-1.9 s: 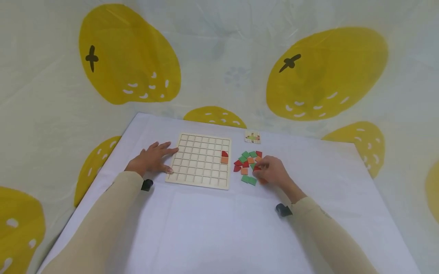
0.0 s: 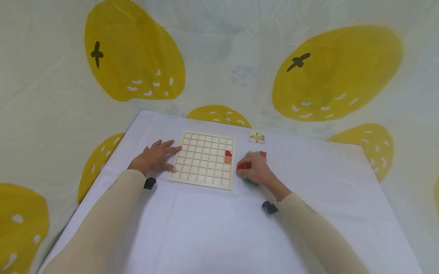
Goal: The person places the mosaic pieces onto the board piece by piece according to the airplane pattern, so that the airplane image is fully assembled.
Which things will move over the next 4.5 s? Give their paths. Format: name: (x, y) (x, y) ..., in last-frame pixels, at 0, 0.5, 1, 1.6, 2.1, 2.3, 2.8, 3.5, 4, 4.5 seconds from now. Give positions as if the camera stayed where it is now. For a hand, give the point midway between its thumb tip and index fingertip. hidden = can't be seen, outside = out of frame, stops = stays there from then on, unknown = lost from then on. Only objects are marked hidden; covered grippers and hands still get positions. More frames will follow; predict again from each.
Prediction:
red quarter-circle mosaic tile: (240, 167) (235, 168) (233, 168) (230, 167) (229, 167) stops
right hand: (240, 169) (236, 169) (233, 169) (231, 168) stops

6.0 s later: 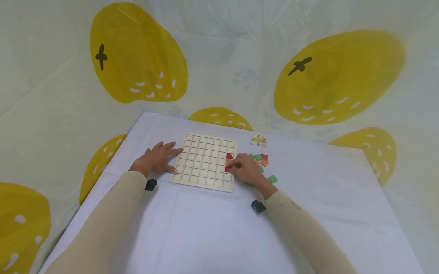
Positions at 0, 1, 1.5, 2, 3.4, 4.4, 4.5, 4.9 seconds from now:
orange square mosaic tile: hidden (268, 184) (268, 183) (264, 180) (247, 176) (235, 173) (235, 173) (231, 171)
right hand: (233, 169) (266, 176) (272, 184) (269, 181) (248, 176) (238, 174) (237, 174) (234, 172)

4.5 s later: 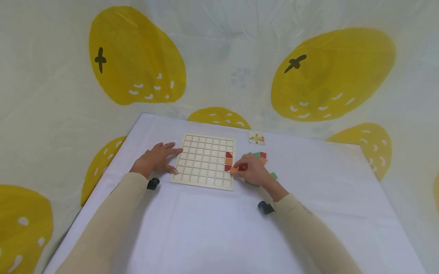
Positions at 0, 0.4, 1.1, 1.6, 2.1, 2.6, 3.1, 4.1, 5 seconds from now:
orange square mosaic tile: (234, 170) (230, 170) (225, 169) (223, 168) stops
right hand: (237, 172) (233, 170) (228, 169) (225, 169) (224, 169) (223, 168) (223, 167) (251, 171) (252, 172)

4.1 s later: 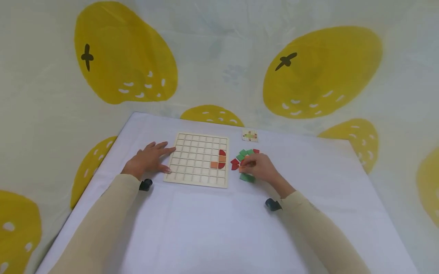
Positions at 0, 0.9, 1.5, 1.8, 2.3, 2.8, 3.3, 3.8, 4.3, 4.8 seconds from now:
orange square mosaic tile: (242, 170) (240, 169) (238, 168) (236, 168) (233, 166) (228, 165) (225, 163) (223, 162) (220, 161) (217, 161)
right hand: (244, 168) (245, 170) (244, 170) (242, 168) (238, 166) (233, 166) (231, 165) (229, 164) (225, 163) (223, 162)

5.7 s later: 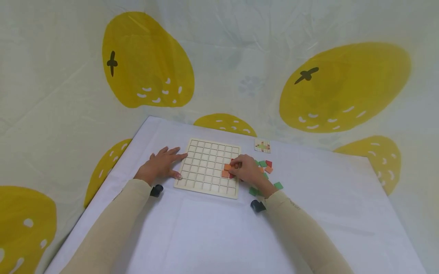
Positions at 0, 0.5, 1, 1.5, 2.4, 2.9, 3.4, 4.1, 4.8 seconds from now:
right hand: (233, 169) (232, 168) (232, 168) (231, 168) (231, 168) (232, 168) (232, 168) (234, 166) (245, 166)

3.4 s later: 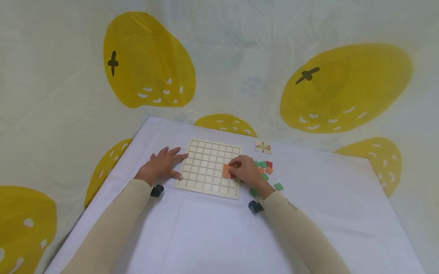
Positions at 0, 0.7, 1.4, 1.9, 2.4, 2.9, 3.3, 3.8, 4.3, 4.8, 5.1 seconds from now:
green square mosaic tile: (279, 186) (279, 186) (279, 186) (279, 186) (279, 186) (279, 186) (278, 186) (277, 185) (273, 183) (268, 182) (263, 181)
right hand: (232, 168) (234, 167) (245, 167) (258, 174) (280, 180) (284, 185) (284, 186) (283, 186) (279, 184) (273, 183) (268, 182)

